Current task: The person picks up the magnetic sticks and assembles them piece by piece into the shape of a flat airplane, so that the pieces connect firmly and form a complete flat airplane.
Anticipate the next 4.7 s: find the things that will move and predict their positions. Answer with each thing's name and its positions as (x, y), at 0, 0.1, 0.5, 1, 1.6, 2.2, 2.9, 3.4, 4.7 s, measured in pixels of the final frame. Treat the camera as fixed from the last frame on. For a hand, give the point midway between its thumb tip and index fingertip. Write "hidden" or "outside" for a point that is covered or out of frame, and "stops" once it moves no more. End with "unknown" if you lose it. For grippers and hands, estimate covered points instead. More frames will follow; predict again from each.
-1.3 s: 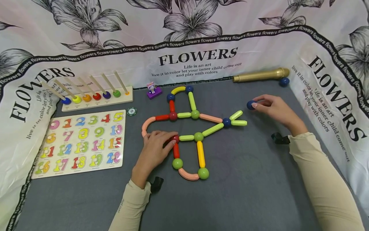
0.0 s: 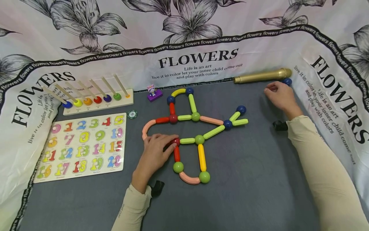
blue magnetic ball: (287, 82) (286, 83) (284, 84) (278, 91) (258, 114) (253, 124) (252, 130) stops
short red magnetic stick: (296, 122) (296, 122) (296, 122) (296, 122) (296, 122) (296, 122) (296, 122) (297, 122) (252, 120)
right hand: (268, 88) (274, 85) (285, 83) (279, 90) (257, 112) (253, 125) (288, 116) (298, 123) (254, 119)

